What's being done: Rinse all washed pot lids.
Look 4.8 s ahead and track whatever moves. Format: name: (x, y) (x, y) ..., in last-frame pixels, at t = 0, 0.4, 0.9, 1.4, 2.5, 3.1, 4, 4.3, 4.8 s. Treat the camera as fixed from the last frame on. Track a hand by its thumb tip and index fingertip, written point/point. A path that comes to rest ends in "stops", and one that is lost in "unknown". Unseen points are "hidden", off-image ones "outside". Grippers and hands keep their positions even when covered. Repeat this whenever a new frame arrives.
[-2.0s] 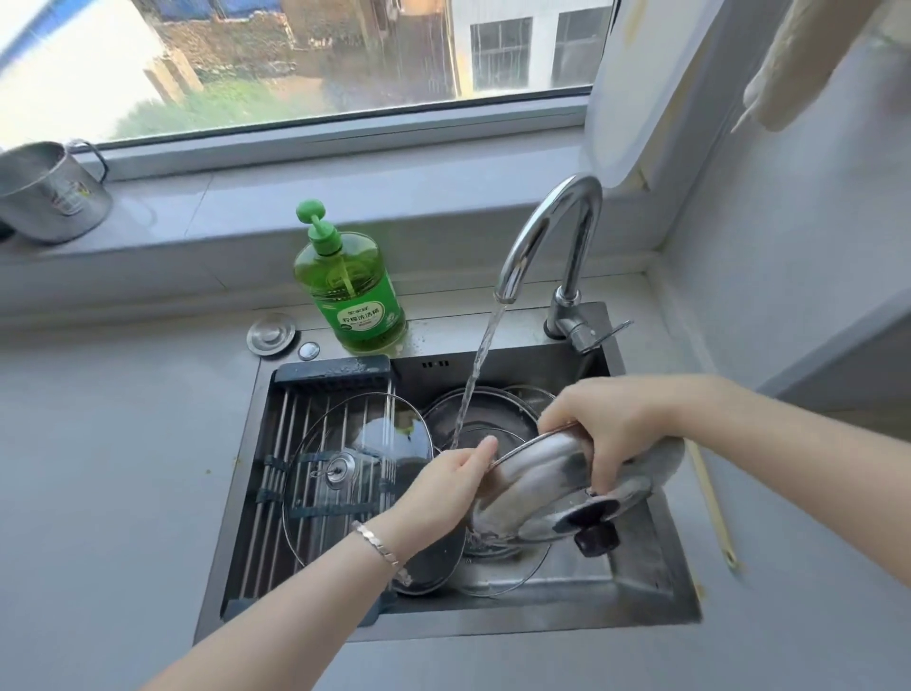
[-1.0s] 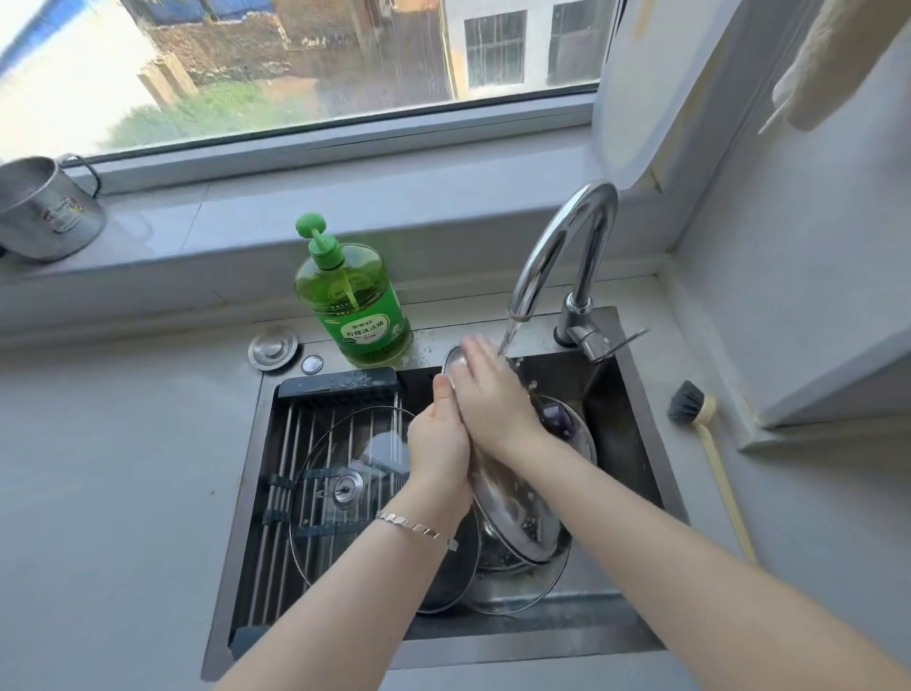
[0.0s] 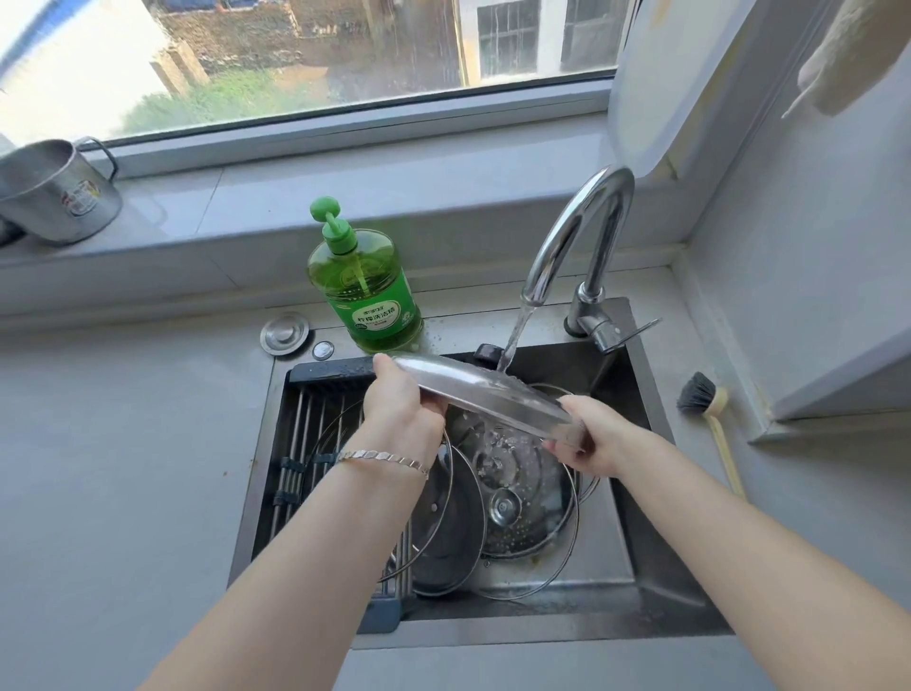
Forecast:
steel lid with glass center and dark knob: (481, 396) (544, 383) (464, 382) (484, 445) (441, 431) (529, 485) (298, 509) (286, 454) (250, 427)
left hand: (390, 348)/(413, 362) (458, 338)/(465, 334) (371, 358)/(393, 359) (401, 383)/(436, 395) (451, 401)/(440, 391) (598, 486)/(580, 486) (254, 499)/(254, 482) (285, 499)/(281, 468) (274, 431)/(259, 433)
right hand: (548, 411)/(543, 420) (610, 421)/(616, 409) (537, 385)/(548, 387) (540, 441)/(524, 477) (476, 387)/(484, 388) (576, 425)/(575, 444) (405, 422)/(399, 435) (369, 425)/(380, 405) (331, 431)/(352, 389)

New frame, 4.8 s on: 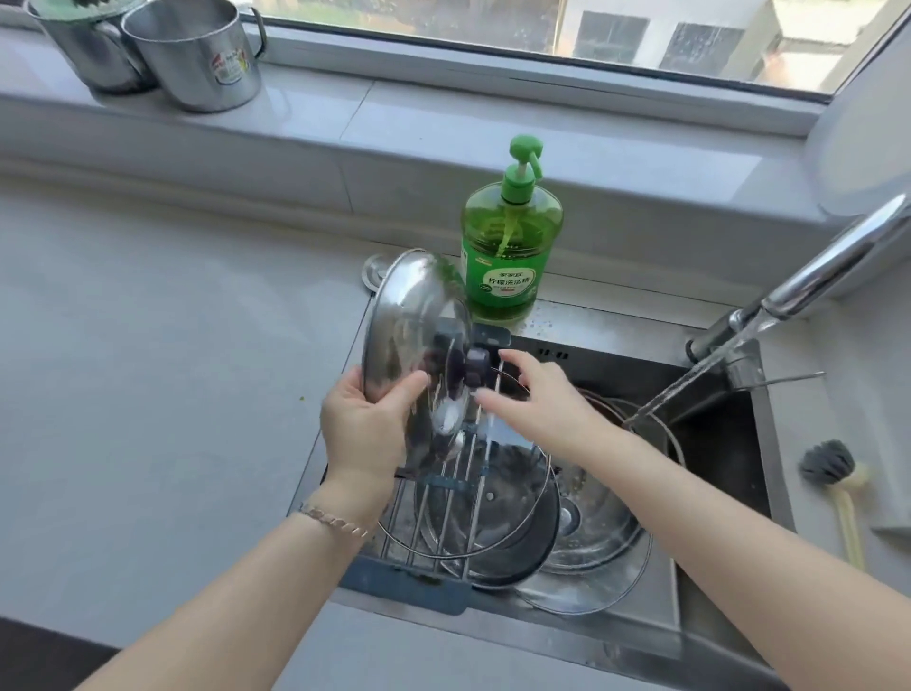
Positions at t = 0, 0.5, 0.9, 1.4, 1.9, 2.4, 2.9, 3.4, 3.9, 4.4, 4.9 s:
steel lid with glass center and dark knob: (424, 359) (462, 405) (486, 404) (540, 401) (614, 386) (747, 433) stops
steel lid with white knob: (491, 516) (491, 516) (491, 516) (491, 516) (516, 509) (735, 500) (673, 471) (694, 452) (710, 496) (794, 505) (705, 429)
left hand: (422, 371)/(409, 369) (386, 407)/(413, 414) (419, 435)/(404, 416) (466, 433)/(440, 405) (498, 426)/(488, 391) (591, 439)/(556, 421) (565, 385)/(548, 433) (573, 367)/(584, 407) (602, 459)/(613, 469) (756, 447)/(692, 472) (649, 347)/(689, 384)
right hand: (476, 389)/(492, 350) (434, 372)/(458, 351) (425, 398)/(439, 377) (577, 525)/(569, 531) (564, 492)/(562, 482) (837, 499)/(817, 487) (698, 435)/(720, 390) (678, 448)/(660, 370) (720, 601)/(724, 569) (770, 420)/(731, 394) (667, 378)/(660, 329)

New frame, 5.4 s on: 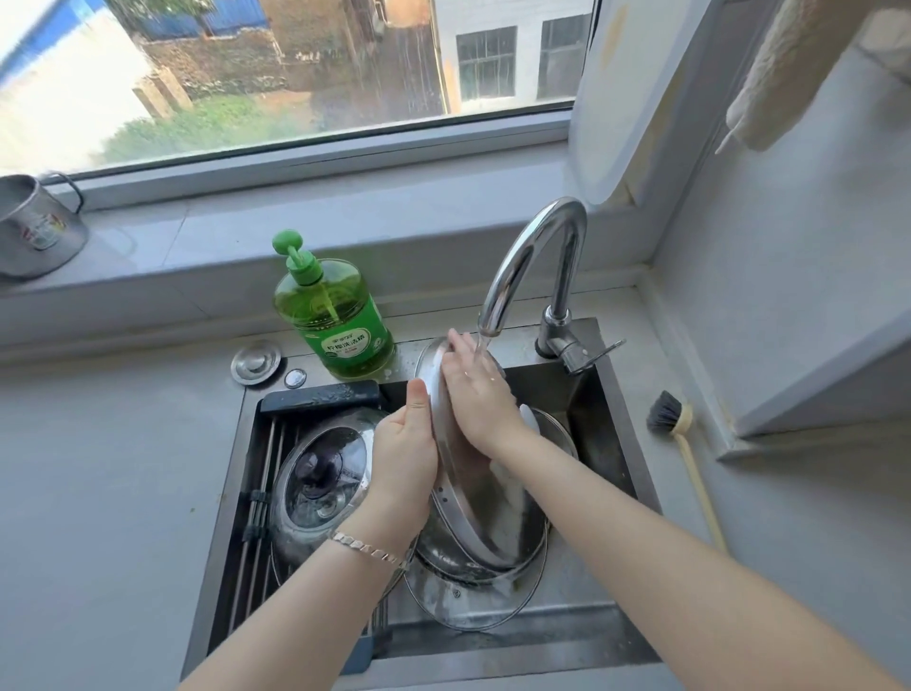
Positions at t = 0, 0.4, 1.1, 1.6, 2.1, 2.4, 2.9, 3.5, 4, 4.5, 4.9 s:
steel lid with white knob: (481, 456) (483, 461) (407, 429) (419, 422) (436, 454) (504, 457) (491, 489) (301, 452) (310, 472) (313, 487) (313, 487)
glass lid with steel knob: (474, 563) (474, 563) (474, 563) (474, 563) (474, 563) (474, 563) (474, 563) (474, 563) (474, 563) (474, 563) (476, 536)
left hand: (413, 375)/(443, 422) (441, 383)/(426, 450) (328, 399)/(369, 416) (315, 405)/(351, 415) (318, 416)/(374, 430) (402, 440)/(423, 464) (421, 427)/(417, 436) (204, 415)/(194, 421) (248, 511)/(264, 499) (320, 508)/(265, 510) (434, 490)/(447, 488)
right hand: (446, 348)/(434, 334) (459, 331)/(453, 348) (426, 433)/(420, 408) (393, 456)/(379, 419) (527, 404)/(503, 418) (574, 388)/(572, 414) (561, 487)/(560, 507) (408, 505)/(408, 514) (473, 519)/(470, 530) (520, 533)/(509, 537) (526, 539)/(538, 551)

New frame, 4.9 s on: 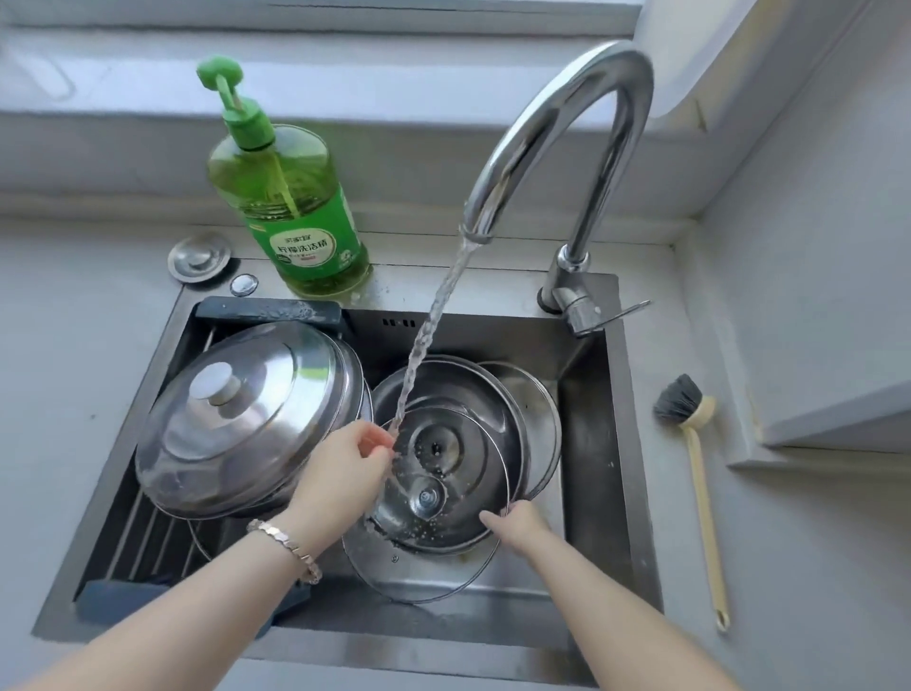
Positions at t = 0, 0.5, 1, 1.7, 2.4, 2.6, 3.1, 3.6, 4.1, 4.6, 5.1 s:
glass lid with steel knob: (427, 502) (464, 509) (454, 473) (422, 410) (408, 423) (456, 455) (528, 441) (412, 409) (394, 353) (377, 360) (395, 434)
left hand: (379, 445)/(396, 444) (347, 455)/(369, 452) (326, 374)/(370, 397) (290, 327)/(342, 344) (276, 340)/(326, 364) (309, 366)/(359, 393) (567, 486)/(546, 438) (353, 327)/(395, 343) (268, 288)/(337, 302) (234, 289)/(305, 307) (295, 314)/(352, 342)
right hand: (484, 514)/(495, 530) (539, 482)/(540, 475) (614, 461)/(629, 463) (392, 458)/(416, 358) (471, 417)/(524, 342) (568, 412)/(592, 402) (619, 424)/(606, 415) (515, 321)/(494, 339) (290, 417)/(318, 341) (451, 370)/(496, 332) (311, 355)/(349, 266)

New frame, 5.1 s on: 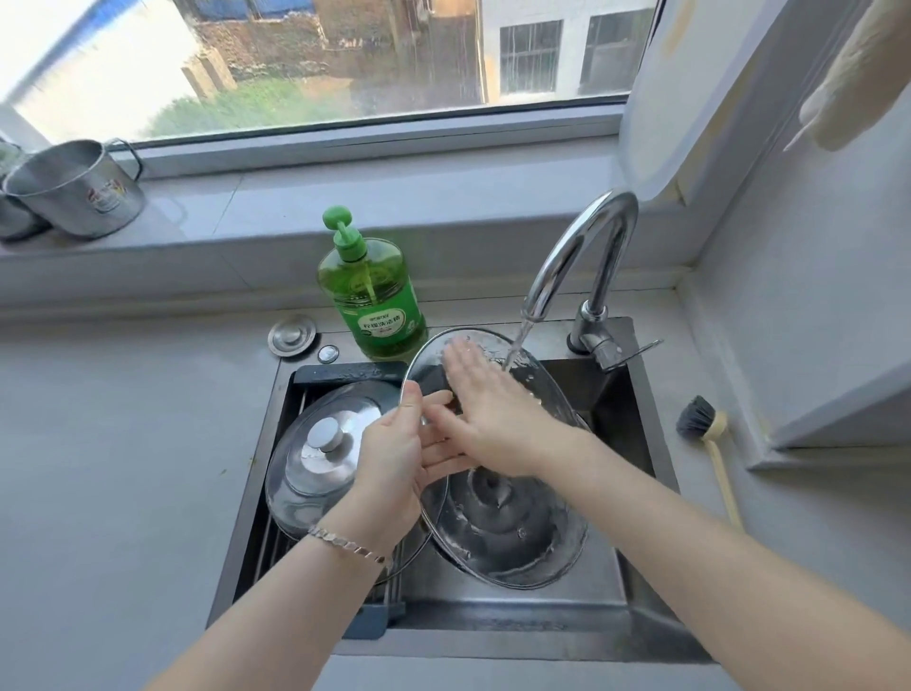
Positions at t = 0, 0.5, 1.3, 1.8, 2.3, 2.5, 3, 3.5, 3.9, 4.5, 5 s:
glass lid with steel knob: (495, 453) (484, 439) (352, 459) (334, 451) (340, 452) (335, 452) stops
large steel lid with black knob: (491, 487) (491, 487) (491, 487) (491, 487) (491, 487) (491, 487) (491, 487) (495, 492) (589, 496) (536, 475) (501, 445)
left hand: (417, 379)/(453, 394) (401, 373)/(439, 392) (226, 457)/(269, 463) (276, 485)/(280, 489) (294, 486)/(291, 488) (307, 469)/(295, 452) (472, 473)/(484, 468) (450, 492)/(466, 488) (456, 511)/(472, 507) (421, 439)/(447, 459) (383, 419)/(406, 430)
right hand: (427, 406)/(441, 341) (496, 371)/(516, 401) (434, 412)/(441, 427) (367, 397)/(379, 397) (379, 418)/(389, 412) (385, 429)/(397, 421) (564, 514)/(568, 511) (551, 497)/(546, 493) (617, 439)/(630, 446) (647, 472)/(648, 458) (465, 481)/(471, 411)

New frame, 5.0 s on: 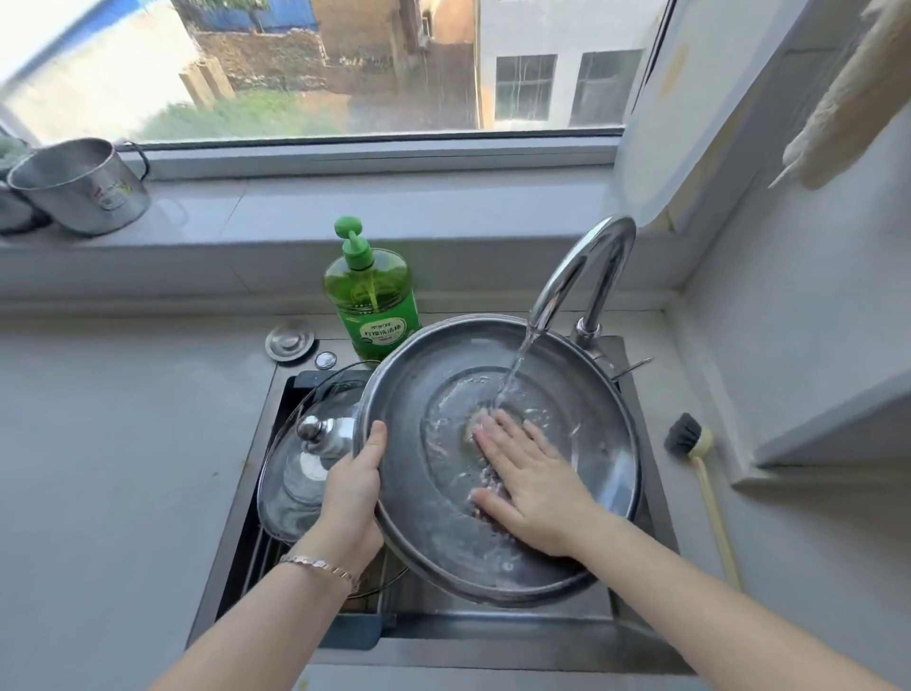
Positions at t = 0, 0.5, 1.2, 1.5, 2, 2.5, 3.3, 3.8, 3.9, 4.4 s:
large steel lid with black knob: (498, 453) (529, 463) (505, 474) (572, 502) (597, 461) (515, 444) (502, 470) (480, 459) (471, 430) (448, 429)
left hand: (387, 423)/(407, 436) (406, 416)/(423, 435) (448, 402)/(450, 416) (451, 476)/(467, 473) (629, 499)/(602, 505) (453, 372)/(493, 388) (425, 380)/(464, 414) (428, 373)/(424, 436) (415, 355)/(422, 425) (374, 358)/(403, 414)
right hand: (466, 485)/(472, 419) (420, 411)/(434, 356) (556, 500)/(581, 509) (662, 523)/(670, 529) (615, 425)/(615, 452) (460, 414)/(474, 367) (430, 412)/(431, 366) (504, 344)/(497, 374) (522, 372)/(512, 406) (464, 435)/(466, 400)

